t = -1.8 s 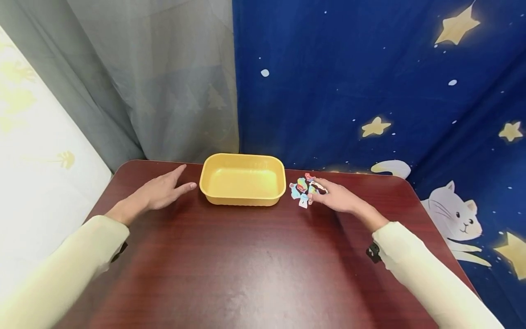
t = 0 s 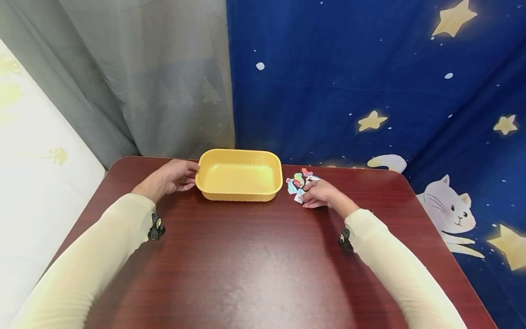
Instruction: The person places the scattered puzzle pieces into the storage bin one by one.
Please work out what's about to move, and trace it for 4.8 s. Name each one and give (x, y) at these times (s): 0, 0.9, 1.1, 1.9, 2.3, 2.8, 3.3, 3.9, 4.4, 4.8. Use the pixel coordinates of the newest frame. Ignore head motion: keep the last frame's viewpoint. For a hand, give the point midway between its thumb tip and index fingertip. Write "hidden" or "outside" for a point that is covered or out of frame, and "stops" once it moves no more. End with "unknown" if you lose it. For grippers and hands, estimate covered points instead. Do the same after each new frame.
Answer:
small blue and white puzzle piece: (299, 196) (298, 193) (298, 194) (298, 191) (299, 177) (292, 164) (270, 161) (254, 161) (245, 160) (236, 160)
right hand: (298, 195) (295, 203) (296, 202) (298, 188) (298, 173) (291, 159) (269, 156) (252, 157) (244, 156) (234, 156)

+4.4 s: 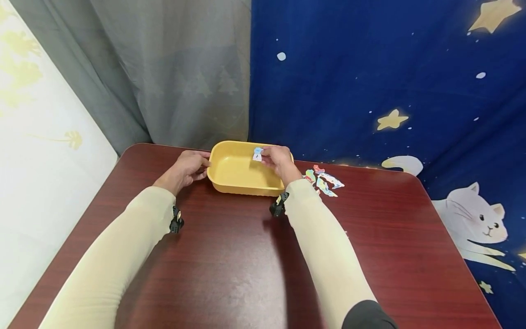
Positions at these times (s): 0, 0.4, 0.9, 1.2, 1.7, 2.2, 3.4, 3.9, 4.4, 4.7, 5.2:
small blue and white puzzle piece: (258, 154) (248, 154) (235, 158) (232, 162) stops
right hand: (256, 150) (246, 150) (234, 153) (231, 157) (230, 158) (232, 156) (238, 151) (252, 146) (265, 145) (273, 147) (286, 150)

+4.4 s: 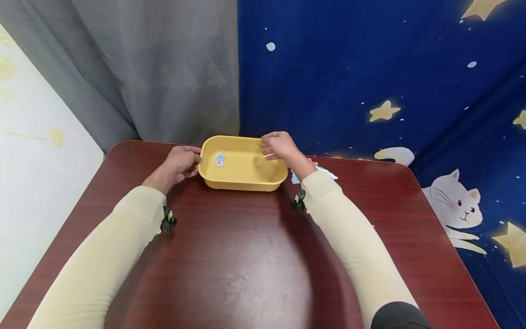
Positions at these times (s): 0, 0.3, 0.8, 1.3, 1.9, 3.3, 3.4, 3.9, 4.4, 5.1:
green-yellow and red puzzle pieces: (303, 170) (303, 170) (303, 170) (303, 170) (303, 170) (301, 168) (302, 168) (301, 166) (302, 164) (301, 153)
right hand: (256, 139) (265, 141) (278, 144) (294, 149) (304, 160) (300, 171) (300, 170) (300, 164) (301, 159) (297, 147)

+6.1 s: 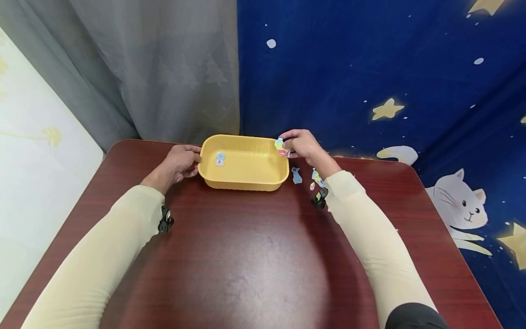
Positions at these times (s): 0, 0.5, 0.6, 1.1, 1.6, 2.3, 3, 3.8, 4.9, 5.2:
green-yellow and red puzzle pieces: (282, 148) (270, 150) (268, 151) (259, 153) (247, 158) (240, 160) (237, 160) (233, 159) stops
right hand: (277, 141) (265, 145) (263, 145) (254, 150) (243, 154) (237, 159) (235, 160) (232, 160) (239, 154) (248, 148)

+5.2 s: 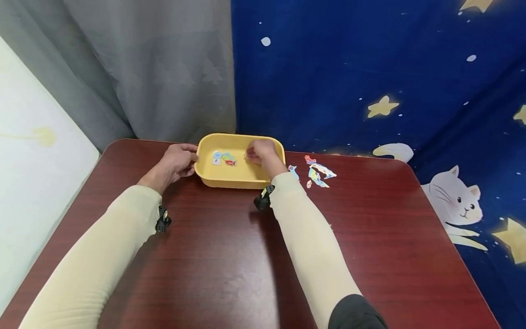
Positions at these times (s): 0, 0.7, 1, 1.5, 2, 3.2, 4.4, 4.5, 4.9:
right hand: (244, 147) (256, 141) (265, 140) (282, 145) (296, 154) (310, 169) stops

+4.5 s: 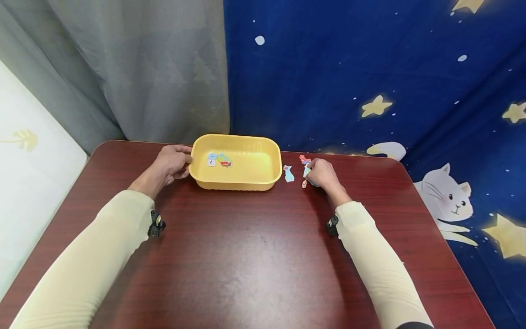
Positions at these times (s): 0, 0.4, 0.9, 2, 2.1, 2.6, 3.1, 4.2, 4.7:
long light-blue and yellow puzzle piece: (309, 173) (309, 174) (311, 177) (298, 172) (295, 172) (279, 162) (270, 159) (253, 150) (246, 154)
right hand: (305, 172) (303, 170) (302, 170) (290, 162) (288, 162) (277, 157) (268, 154) (250, 147) (243, 151)

